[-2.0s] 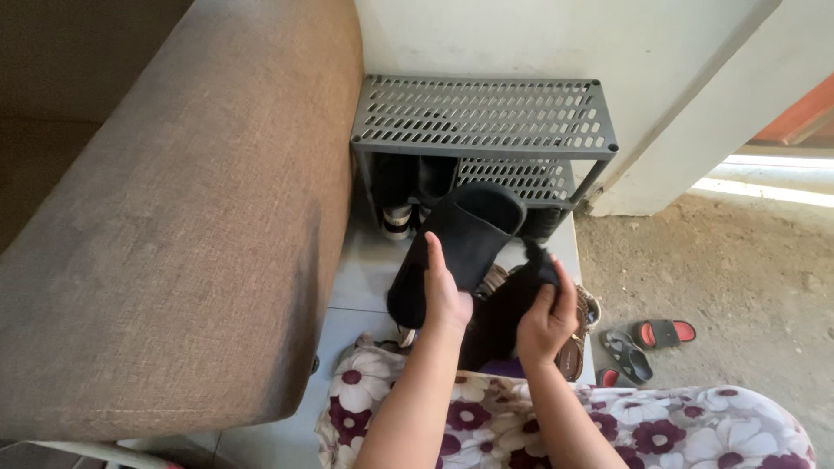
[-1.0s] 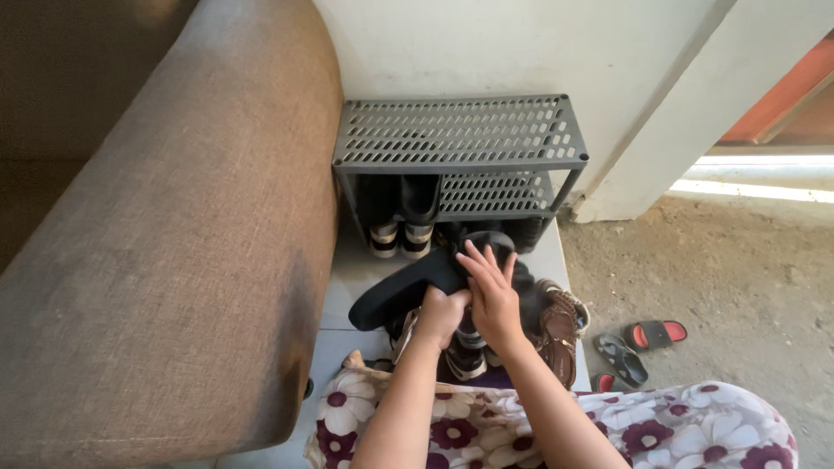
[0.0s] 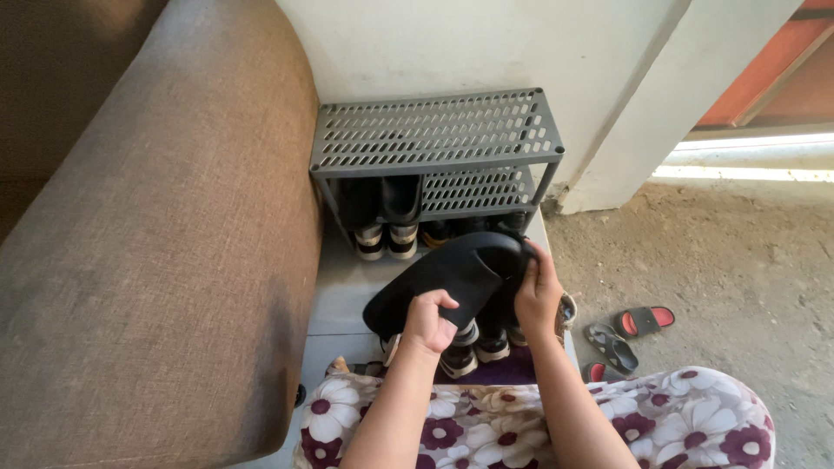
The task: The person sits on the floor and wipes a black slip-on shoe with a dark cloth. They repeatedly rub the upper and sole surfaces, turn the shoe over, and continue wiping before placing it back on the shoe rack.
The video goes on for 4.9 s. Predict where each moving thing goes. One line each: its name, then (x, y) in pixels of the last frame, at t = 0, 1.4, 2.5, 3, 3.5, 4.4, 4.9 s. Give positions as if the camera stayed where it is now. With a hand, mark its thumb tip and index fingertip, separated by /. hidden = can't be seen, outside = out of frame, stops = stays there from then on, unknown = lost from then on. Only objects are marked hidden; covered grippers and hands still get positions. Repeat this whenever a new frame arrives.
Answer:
black slide sandal: (446, 280) (458, 273) (435, 289) (436, 278) (434, 284) (428, 271) (434, 277)
dark cloth: (506, 293) (507, 237) (526, 270) (523, 297) (500, 263) (459, 342) (557, 263)
left hand: (451, 300)/(459, 284) (439, 275)/(464, 260) (476, 297)/(479, 276) (460, 292)/(461, 281) (458, 292)/(457, 273) (429, 270)/(438, 257) (477, 287)/(476, 267)
right hand: (530, 263)/(529, 248) (512, 256)/(521, 224) (494, 270)/(484, 247) (564, 255)/(563, 242) (521, 254)/(516, 229) (471, 312)/(470, 295) (502, 256)/(490, 234)

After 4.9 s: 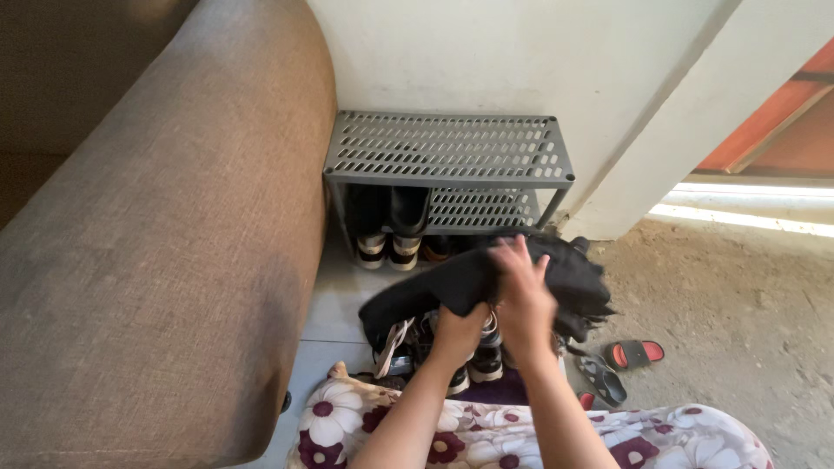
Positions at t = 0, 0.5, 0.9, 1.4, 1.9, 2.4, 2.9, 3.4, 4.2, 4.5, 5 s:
black slide sandal: (440, 289) (439, 297) (456, 288) (429, 279) (424, 271) (439, 279) (440, 278) (459, 286) (442, 274) (429, 271) (459, 273)
dark cloth: (568, 284) (511, 295) (512, 280) (491, 339) (467, 286) (508, 292) (511, 304) (512, 282) (530, 314) (436, 292) (505, 279)
left hand: (483, 302)/(483, 283) (459, 306)/(459, 287) (446, 289)/(462, 276) (468, 297)/(460, 285) (473, 305)/(473, 298) (478, 313)/(482, 301) (459, 298)/(458, 282) (446, 288)/(464, 269) (415, 270)/(465, 253) (388, 265)/(437, 250) (416, 267)/(456, 253)
right hand: (513, 273)/(504, 250) (534, 278)/(532, 254) (513, 287)/(516, 270) (543, 306)/(540, 292) (479, 294)/(464, 268) (523, 300)/(519, 274) (532, 293)/(536, 272) (507, 296)/(519, 273) (471, 271)/(472, 242) (440, 317)/(431, 287) (504, 280)/(517, 252)

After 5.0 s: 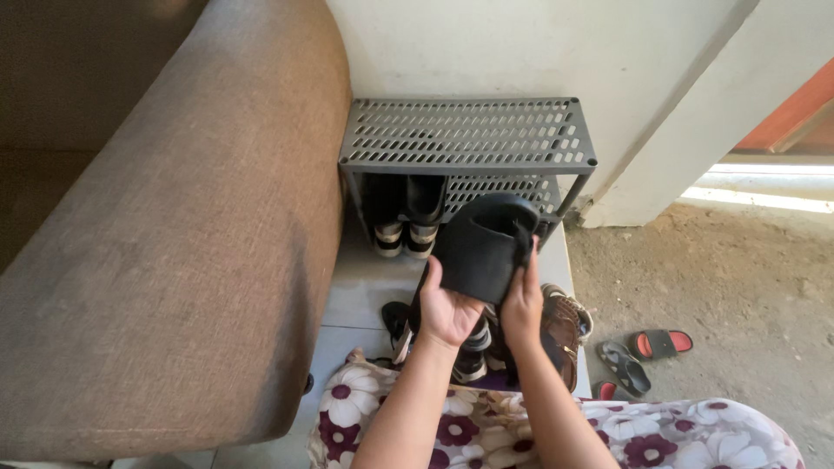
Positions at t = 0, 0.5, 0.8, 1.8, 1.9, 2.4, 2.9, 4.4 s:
black slide sandal: (472, 261) (459, 260) (478, 259) (433, 254) (432, 257) (439, 269) (458, 274) (386, 229)
dark cloth: (520, 267) (490, 317) (531, 225) (486, 325) (508, 312) (495, 264) (530, 320) (501, 350)
left hand: (429, 255)/(469, 240) (465, 260)/(470, 263) (463, 262)/(472, 251) (439, 259)/(439, 248) (452, 267)/(450, 256) (482, 293)/(479, 276) (478, 287)/(478, 280) (352, 265)/(352, 261)
right hand: (519, 267)/(532, 239) (512, 285)/(515, 264) (542, 238)/(551, 211) (535, 288)/(538, 271) (562, 272)/(565, 253) (503, 244)/(493, 230) (530, 287)/(533, 268) (522, 297)/(520, 296)

